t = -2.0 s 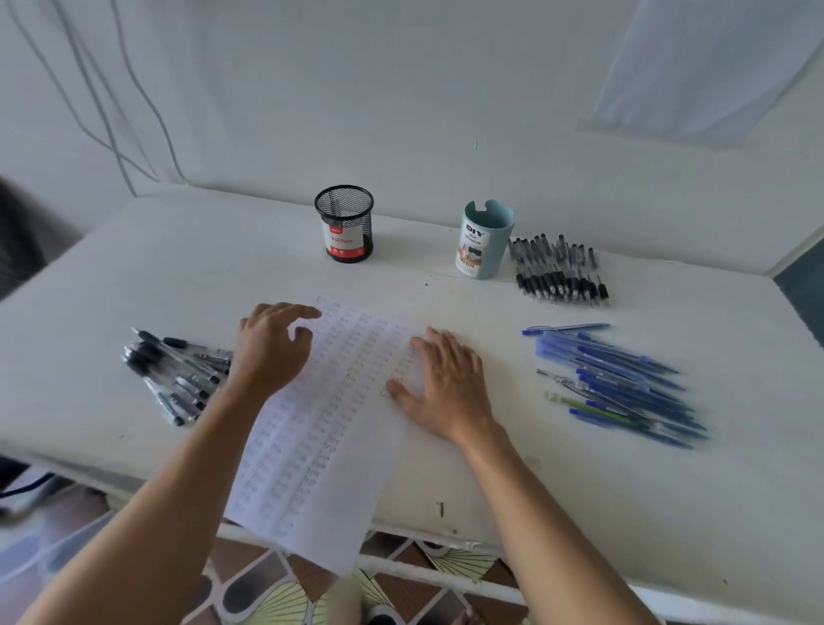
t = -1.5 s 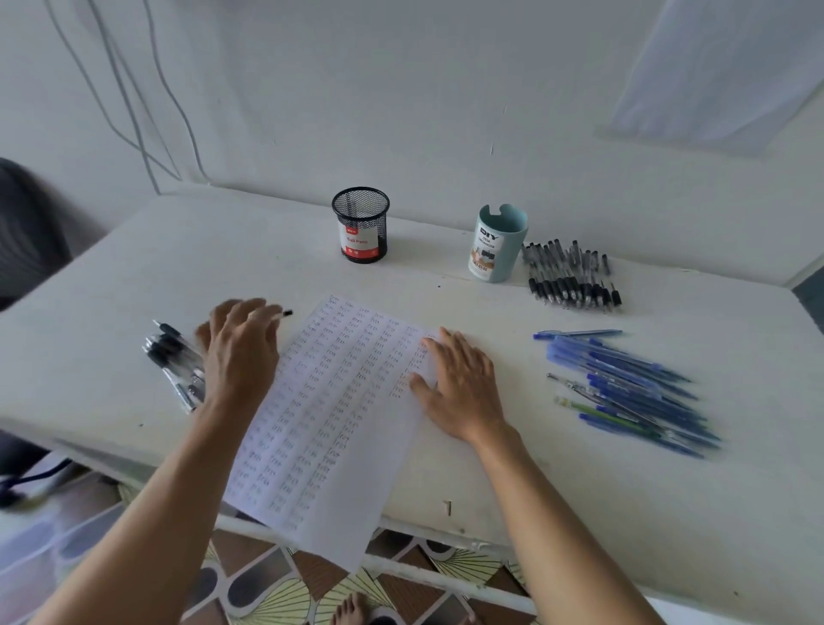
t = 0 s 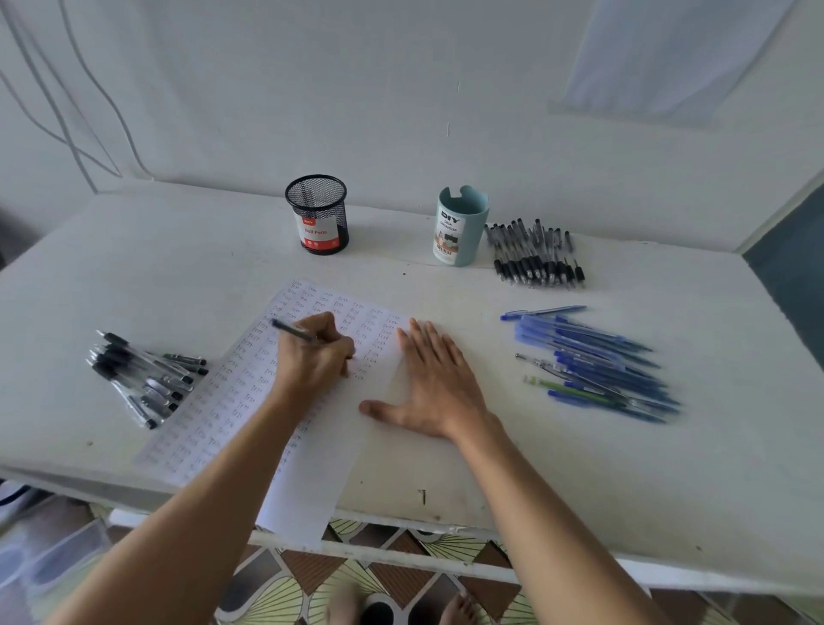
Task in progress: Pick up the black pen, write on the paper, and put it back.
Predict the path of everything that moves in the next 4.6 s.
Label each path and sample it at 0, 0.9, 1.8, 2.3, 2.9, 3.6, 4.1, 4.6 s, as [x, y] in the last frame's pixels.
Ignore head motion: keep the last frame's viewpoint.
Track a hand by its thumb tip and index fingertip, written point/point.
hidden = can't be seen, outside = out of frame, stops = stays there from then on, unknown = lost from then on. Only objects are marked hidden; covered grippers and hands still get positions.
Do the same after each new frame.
black pen with clear barrel: [309, 338] [325, 337] [332, 338] [320, 326] [346, 342] [367, 348] [375, 348] [381, 343]
left hand: [347, 348]/[332, 355] [340, 359]/[325, 354] [346, 362]/[334, 359] [348, 324]/[343, 325] [367, 319]/[343, 339] [336, 304]/[326, 287] [337, 315]/[327, 292] [338, 316]/[327, 295]
right hand: [363, 400]/[404, 320] [364, 400]/[405, 320] [362, 400]/[403, 320] [366, 393]/[407, 319] [381, 381]/[410, 324] [388, 349]/[404, 323] [374, 344]/[384, 344] [381, 342]/[395, 342]

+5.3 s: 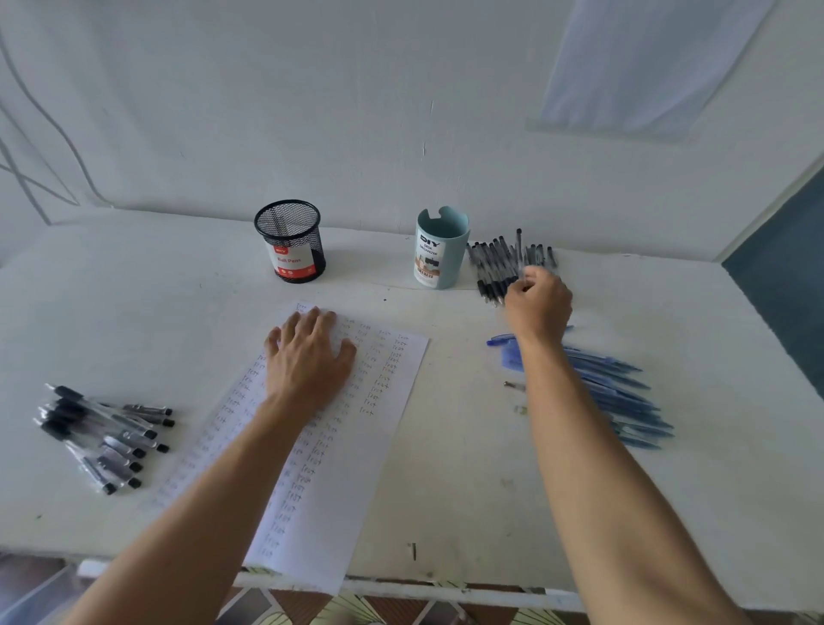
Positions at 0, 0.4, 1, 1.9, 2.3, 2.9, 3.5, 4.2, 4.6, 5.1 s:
black pen with clear barrel: hidden hidden hidden hidden hidden [210, 381] [279, 339] [309, 351] [315, 369] [311, 372]
black pen with clear barrel: hidden hidden hidden hidden [156, 389] [197, 354] stops
left hand: [345, 339]/[331, 315] [345, 340]/[332, 316] [346, 338]/[332, 317] [186, 405]/[172, 379] [171, 396]/[192, 385] [232, 385]/[236, 359] [276, 314]/[292, 318] [322, 319]/[351, 325] [362, 368]/[351, 370] [327, 389]/[314, 386]
right hand: [527, 284]/[523, 275] [523, 272]/[532, 267] [406, 355]/[415, 327] [370, 405]/[390, 352] [368, 405]/[390, 354] [370, 406]/[389, 353] [385, 401]/[390, 343] [371, 423]/[404, 351] stops

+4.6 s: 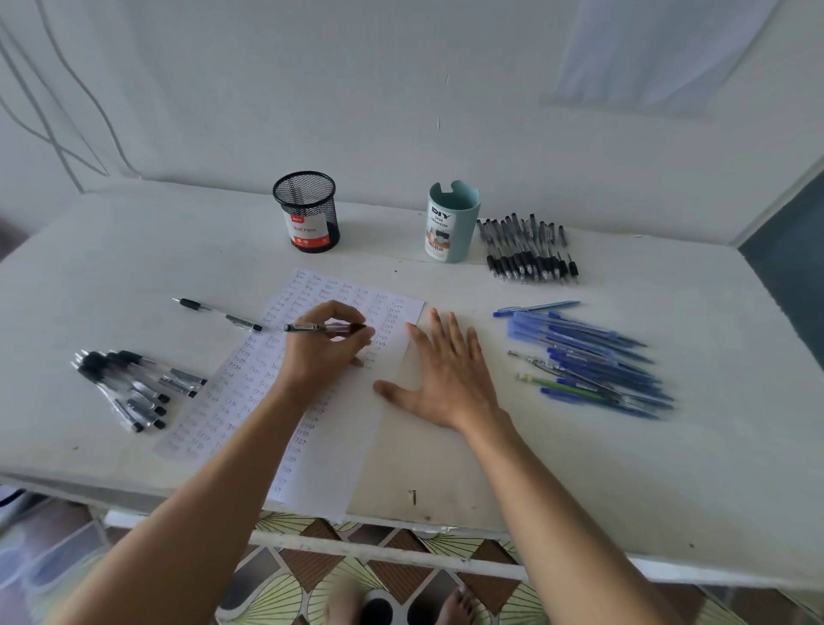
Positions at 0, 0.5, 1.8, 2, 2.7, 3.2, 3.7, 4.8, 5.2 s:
black pen with clear barrel: [327, 329] [323, 332] [329, 339] [328, 338] [336, 328] [374, 342] [378, 343] [491, 253] [516, 243]
left hand: [371, 330]/[361, 331] [337, 350]/[326, 344] [343, 351]/[332, 346] [346, 352]/[331, 348] [332, 291]/[355, 311] [391, 321]/[363, 327] [339, 305]/[339, 286] stops
right hand: [378, 381]/[412, 317] [378, 381]/[412, 317] [379, 381]/[413, 317] [378, 381]/[412, 317] [378, 382]/[413, 318] [389, 370]/[411, 317] [367, 351]/[399, 327] [490, 267]/[491, 258] [520, 243]/[518, 233]

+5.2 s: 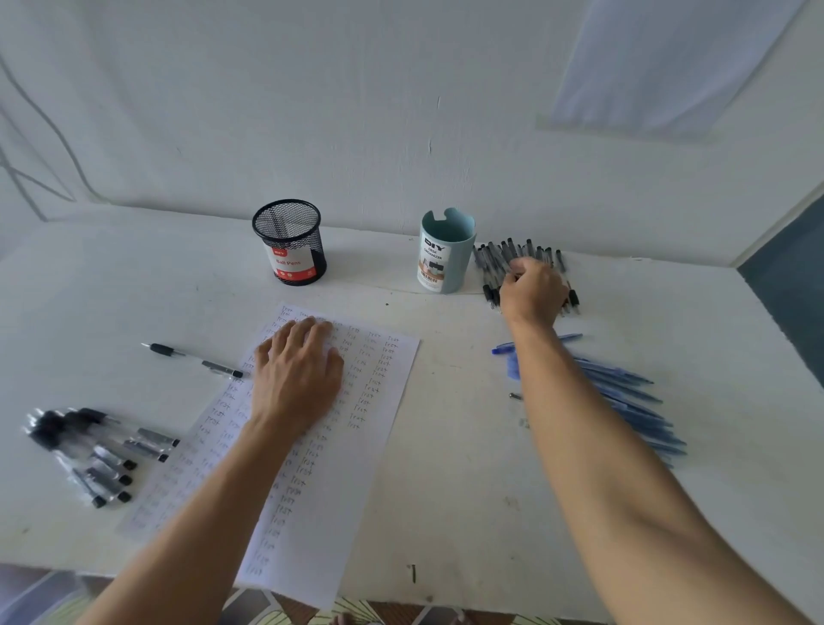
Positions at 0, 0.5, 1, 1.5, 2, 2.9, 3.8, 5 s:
black pen with clear barrel: [193, 360] [193, 360] [194, 360] [238, 327] [259, 345] [296, 378] [308, 382] [285, 374]
left hand: [331, 348]/[326, 324] [330, 350]/[328, 324] [207, 377]/[226, 338] [244, 332]/[242, 322] [346, 346]/[325, 387] [324, 397]/[302, 398] [322, 397]/[308, 396] [320, 370]/[319, 365]
right hand: [517, 273]/[516, 261] [446, 312]/[446, 303] [374, 392]/[395, 342] [373, 423]/[392, 361] [357, 442]/[392, 358] [354, 438]/[392, 356] [355, 452]/[391, 358] [355, 448]/[392, 358]

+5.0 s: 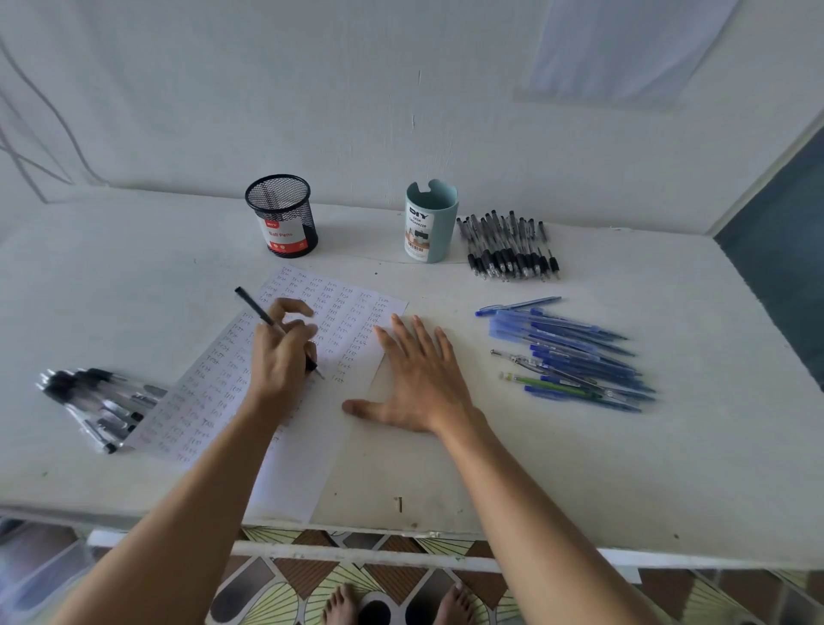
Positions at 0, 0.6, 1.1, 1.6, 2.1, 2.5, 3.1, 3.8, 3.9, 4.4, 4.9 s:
sheet of paper with handwriting: [272, 387] [272, 387] [272, 387] [272, 387] [272, 387] [272, 387] [272, 387] [295, 391] [308, 391] [304, 396] [304, 396]
black pen with clear barrel: [279, 332] [315, 329] [351, 341] [369, 344] [449, 276] [521, 227] [511, 237] hidden hidden hidden hidden
black pen with clear barrel: hidden hidden hidden hidden hidden hidden hidden [137, 384] [137, 384] [134, 386] [174, 337]
left hand: [312, 327]/[311, 322] [308, 298]/[334, 310] [357, 309]/[335, 309] [330, 314]/[322, 284] [330, 315]/[322, 287] [330, 316]/[323, 290] [332, 315]/[323, 290] [333, 315]/[320, 285] [310, 313]/[305, 285] [195, 403]/[186, 365] [202, 325]/[201, 312]
right hand: [346, 399]/[381, 320] [366, 373]/[392, 317] [369, 370]/[391, 317] [361, 339]/[383, 326] [454, 290]/[455, 280] [528, 255]/[528, 228] [508, 248]/[514, 231] [366, 357]/[384, 309] stops

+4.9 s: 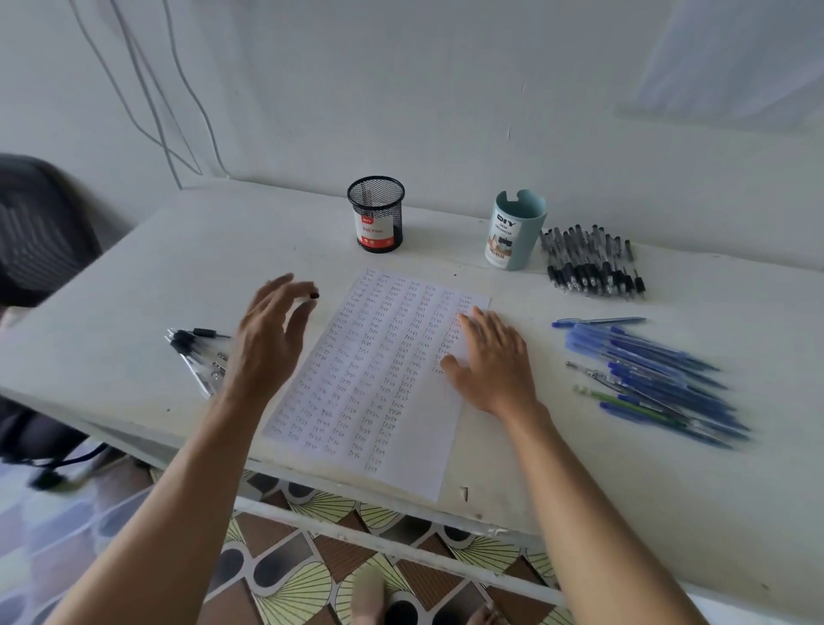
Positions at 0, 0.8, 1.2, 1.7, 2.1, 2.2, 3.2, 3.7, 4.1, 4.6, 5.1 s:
black pen with clear barrel: [283, 309] [374, 316] [387, 326] [388, 331] [391, 333] [390, 333] [401, 334] [385, 316] [404, 322] [452, 336] [455, 337]
left hand: [307, 302]/[307, 290] [385, 285]/[403, 266] [428, 325]/[417, 325] [398, 352]/[389, 346] [396, 353]/[392, 343] [396, 353]/[392, 343] [408, 355]/[407, 354] [407, 301]/[404, 315] [411, 297]/[421, 319] [422, 298]/[409, 298] [412, 309]/[396, 281]
right hand: [447, 355]/[463, 311] [457, 337]/[472, 306] [453, 343]/[474, 312] [454, 342]/[475, 310] [453, 343]/[474, 311] [454, 343]/[475, 311] [453, 342]/[474, 310] [454, 341]/[474, 313] [453, 343]/[474, 312] [468, 330]/[469, 314] [448, 337]/[462, 340]

